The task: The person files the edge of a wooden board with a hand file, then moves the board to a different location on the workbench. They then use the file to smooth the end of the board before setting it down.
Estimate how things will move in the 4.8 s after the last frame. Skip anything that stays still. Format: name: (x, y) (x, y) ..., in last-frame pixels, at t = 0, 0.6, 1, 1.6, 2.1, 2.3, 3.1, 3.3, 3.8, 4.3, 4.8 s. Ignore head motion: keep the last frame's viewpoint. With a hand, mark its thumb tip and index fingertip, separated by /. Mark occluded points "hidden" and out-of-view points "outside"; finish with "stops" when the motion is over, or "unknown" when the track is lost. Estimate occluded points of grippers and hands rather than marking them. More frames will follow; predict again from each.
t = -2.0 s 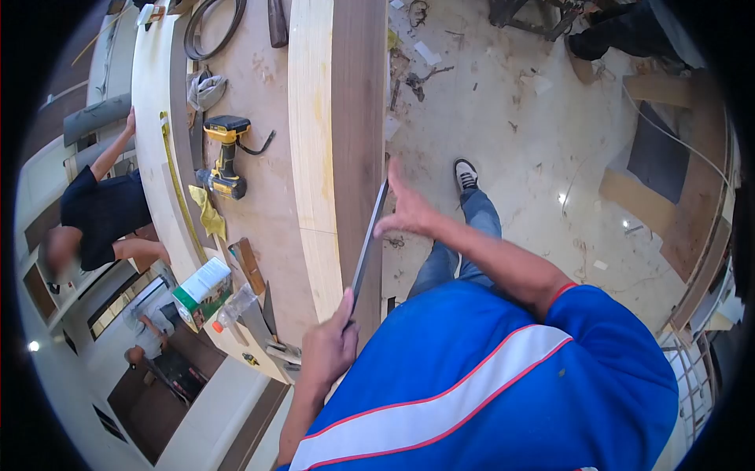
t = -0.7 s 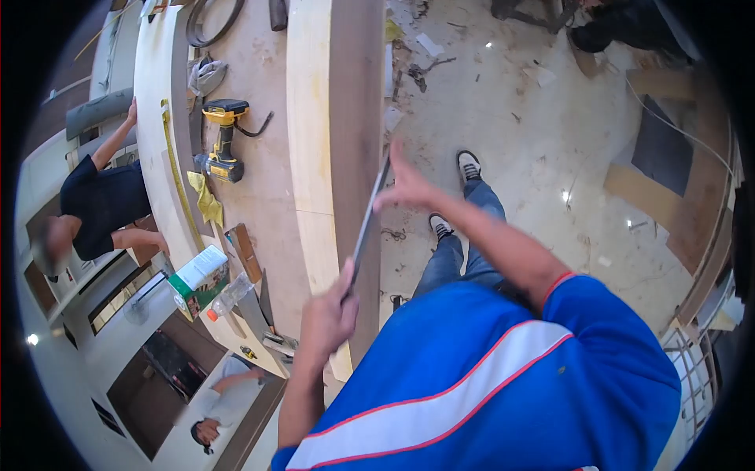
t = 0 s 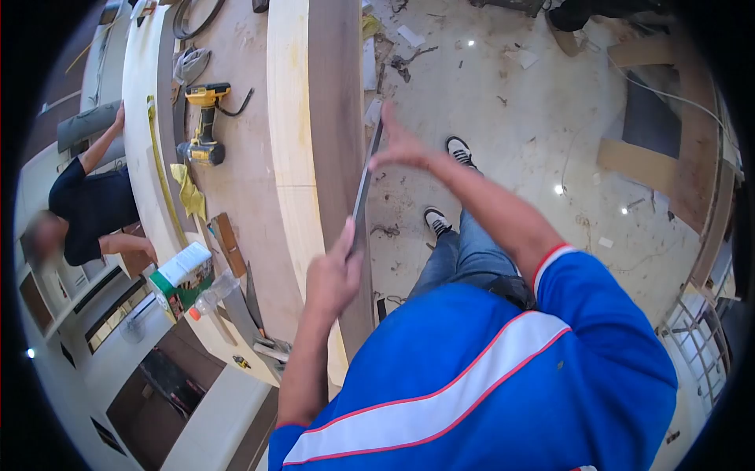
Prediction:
metal hand file with black and yellow handle: (362, 191) (362, 193) (362, 244) (360, 273) (367, 268) (360, 159) (367, 241) (371, 328) (370, 294) (370, 350) (369, 361)
left hand: (357, 254)/(351, 218) (363, 253)/(352, 216) (358, 304)/(351, 275) (357, 332)/(350, 305) (366, 328)/(356, 297) (356, 228)/(346, 190) (368, 302)/(357, 274) (372, 371)/(364, 352) (371, 343)/(363, 321) (366, 390)/(362, 372) (366, 398)/(360, 382)
right hand: (367, 171)/(388, 102) (367, 169)/(385, 102) (366, 222)/(387, 153) (366, 251)/(387, 174) unknown

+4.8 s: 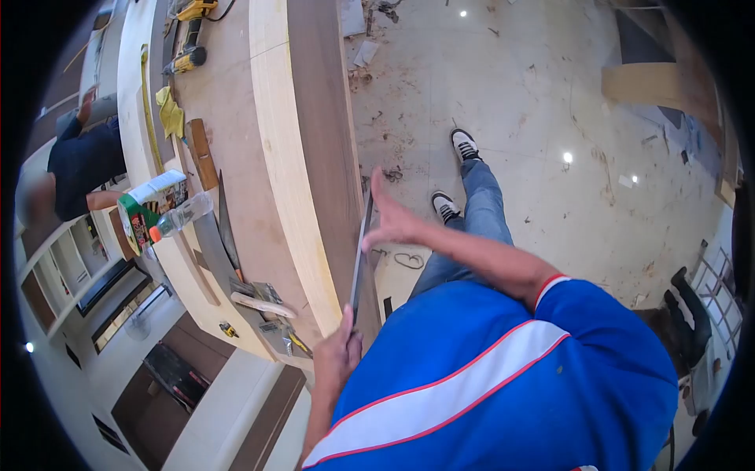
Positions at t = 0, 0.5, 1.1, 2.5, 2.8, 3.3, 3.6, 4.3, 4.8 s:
metal hand file with black and yellow handle: (357, 271) (358, 193) (364, 223) (369, 263) (378, 364) (372, 300) (376, 351) (371, 355) (359, 359)
left hand: (357, 335)/(346, 306) (354, 253)/(345, 220) (364, 278)/(354, 249) (370, 316)/(361, 293) (378, 401)/(372, 386) (375, 347)/(366, 327) (378, 389)/(371, 372) (378, 368)/(374, 362) (382, 387)/(379, 382)
right hand: (361, 252)/(379, 169) (362, 166)/(379, 101) (365, 193)/(379, 122) (373, 238)/(383, 167) (381, 342)/(390, 288) (375, 274)/(385, 206) (378, 329)/(387, 269) (371, 341)/(367, 319) (369, 339)/(383, 313)

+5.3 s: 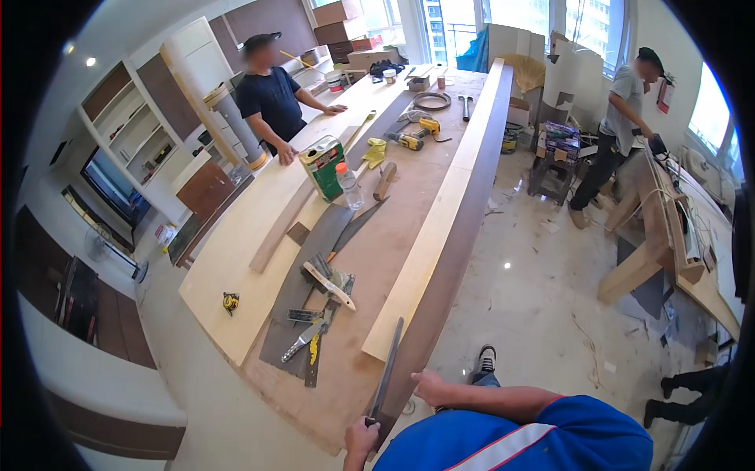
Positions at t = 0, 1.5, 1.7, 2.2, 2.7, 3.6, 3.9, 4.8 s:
metal hand file with black and yellow handle: (385, 379) (432, 351) (413, 391) (429, 360) (420, 378) (417, 376) (415, 380) (436, 335)
left hand: (379, 425)/(370, 421) (420, 385)/(416, 366) (399, 428)/(394, 409) (419, 393)/(416, 375) (412, 409)/(410, 394) (406, 410)/(407, 388) (402, 412)/(400, 393) (415, 375)/(414, 355)
right hand: (412, 389)/(413, 385) (441, 340)/(458, 304) (420, 383)/(443, 340) (436, 350)/(453, 314) (431, 363)/(449, 327) (430, 357)/(452, 327) (426, 363)/(450, 333) (459, 317)/(473, 310)

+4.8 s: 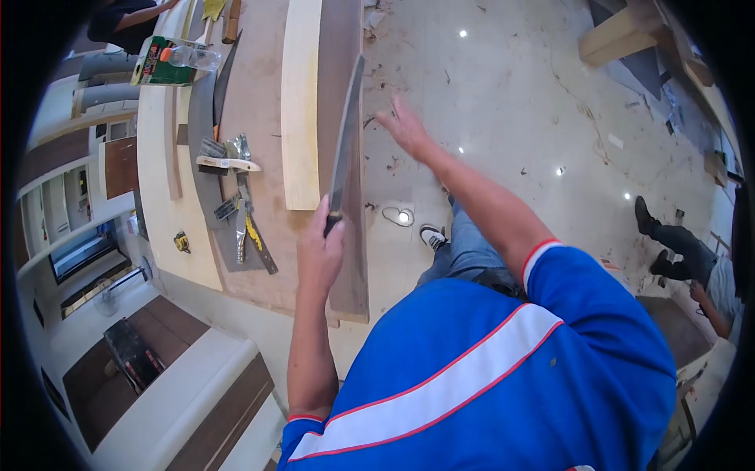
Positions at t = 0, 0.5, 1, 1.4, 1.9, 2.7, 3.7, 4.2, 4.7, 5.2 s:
metal hand file with black and yellow handle: (342, 159) (328, 248) (341, 271) (346, 275) (348, 271) (344, 286) (360, 284) (361, 283) (363, 273) (365, 289)
left hand: (337, 226)/(325, 199) (345, 316)/(329, 295) (362, 337)/(346, 321) (364, 337)/(349, 321) (367, 334)/(354, 318) (358, 346)/(343, 332) (346, 341)/(343, 317) (348, 343)/(345, 320) (353, 325)/(349, 303) (353, 340)/(350, 319)
right hand: (374, 116)/(398, 96) (359, 199)/(363, 192) (363, 190)/(368, 186) (378, 206)/(374, 200) (356, 259)/(354, 247) (356, 267)/(353, 266) (365, 260)/(378, 210) (362, 257)/(376, 204) (363, 244)/(379, 197) (369, 259)/(381, 209)

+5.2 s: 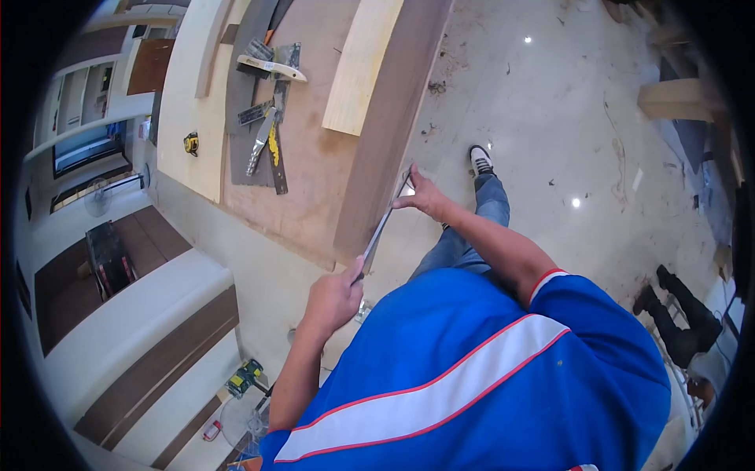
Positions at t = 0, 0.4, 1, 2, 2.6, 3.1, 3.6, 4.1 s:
metal hand file with black and yellow handle: (376, 237) (379, 238) (355, 300) (260, 176) stops
long dark brown laminated board: (402, 77) (402, 77) (402, 77) outside (342, 46) (318, 65) (342, 45) (371, 29)
left hand: (354, 285)/(357, 261) (356, 293)/(356, 270) (357, 359)/(356, 351) (382, 220)/(339, 190) (367, 284)/(335, 258) (343, 297)/(332, 263) (343, 284)/(331, 272) (357, 309)/(327, 299)
right hand: (392, 205)/(417, 161) (392, 195)/(411, 165) (414, 195)/(422, 174) (413, 54)/(435, 59) (383, 131)/(398, 136) (355, 109)/(368, 108) (397, 110)/(396, 112) (381, 177)/(400, 190)

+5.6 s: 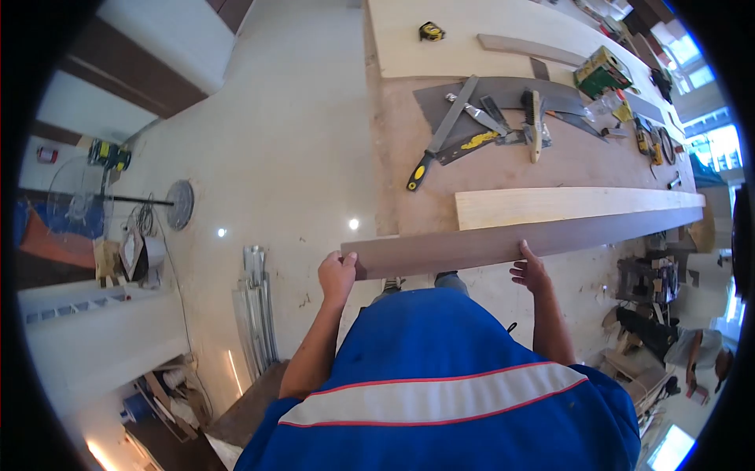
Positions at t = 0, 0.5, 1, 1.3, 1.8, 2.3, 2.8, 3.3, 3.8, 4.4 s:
metal hand file with black and yellow handle: (442, 132) (449, 121) (337, 181) (267, 269) (318, 265) (333, 248) (337, 250) (342, 247) (339, 260) (340, 256)
long dark brown laminated board: (560, 235) (588, 226) (550, 224) (498, 221) (448, 219) (463, 202) (461, 201) (457, 206) (469, 208) (468, 206)
left hand: (352, 254)/(343, 261) (447, 155)/(438, 141) (357, 228)/(358, 231) (292, 280)/(286, 269) (327, 283)/(314, 271) (336, 268)/(331, 268) (339, 270)/(332, 270) (345, 265)/(339, 268) (341, 282)/(336, 284) (343, 273)/(338, 275)
right hand: (521, 244)/(517, 255) (475, 269)/(486, 230) (415, 275)/(392, 235) (367, 281)/(341, 239) (370, 275)/(344, 235) stops

